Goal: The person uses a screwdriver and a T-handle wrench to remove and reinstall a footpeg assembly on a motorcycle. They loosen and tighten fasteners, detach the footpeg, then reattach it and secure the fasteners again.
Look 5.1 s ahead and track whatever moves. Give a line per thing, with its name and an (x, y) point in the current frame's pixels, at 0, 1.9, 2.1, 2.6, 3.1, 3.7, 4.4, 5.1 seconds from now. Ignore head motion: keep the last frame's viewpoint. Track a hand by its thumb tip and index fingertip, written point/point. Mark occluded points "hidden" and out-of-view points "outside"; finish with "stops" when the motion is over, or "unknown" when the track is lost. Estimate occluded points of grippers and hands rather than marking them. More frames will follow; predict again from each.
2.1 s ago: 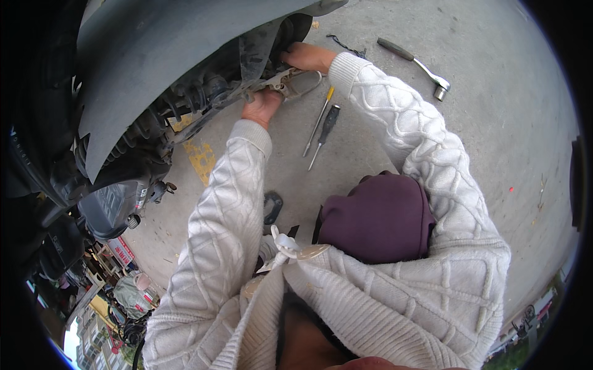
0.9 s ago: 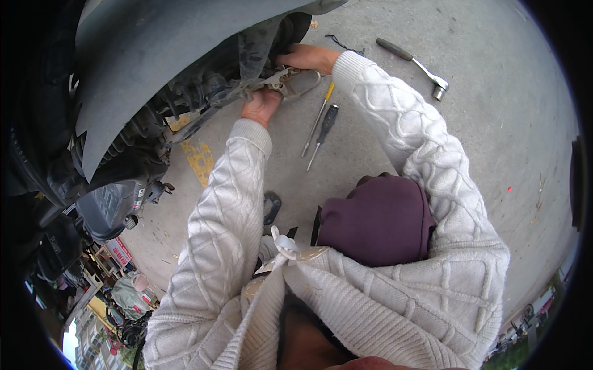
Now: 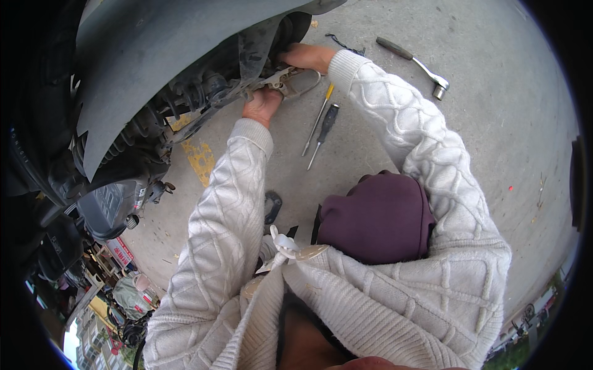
left hand: (252, 73)/(262, 64) (261, 76)/(264, 68) (262, 75)/(263, 66) (257, 71)/(261, 64) (256, 70)/(262, 63) (257, 70)/(261, 64) (257, 69)/(265, 63) (369, 38)/(372, 47)
right hand: (274, 60)/(280, 63) (276, 61)/(280, 63) (273, 63)/(283, 63) (273, 60)/(280, 64) (274, 61)/(279, 60) (276, 60)/(282, 61) (271, 59)/(274, 65) (435, 47)/(426, 31)

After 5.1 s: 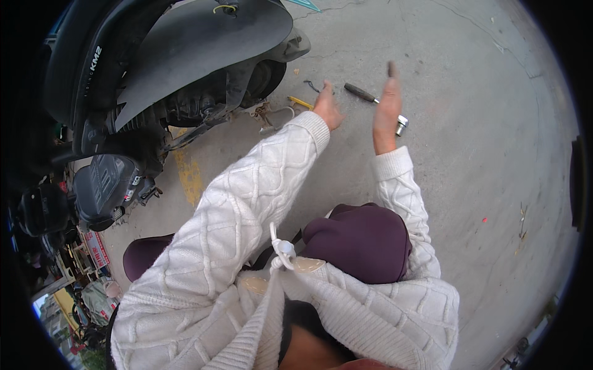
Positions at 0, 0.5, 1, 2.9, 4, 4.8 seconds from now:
left hand: (331, 81)/(338, 90) (314, 97)/(317, 104) unknown
right hand: (377, 82)/(377, 72) (320, 86)/(309, 90) (303, 98)/(301, 104) (258, 102)/(262, 104) (261, 103)/(263, 102) (261, 99)/(265, 99)

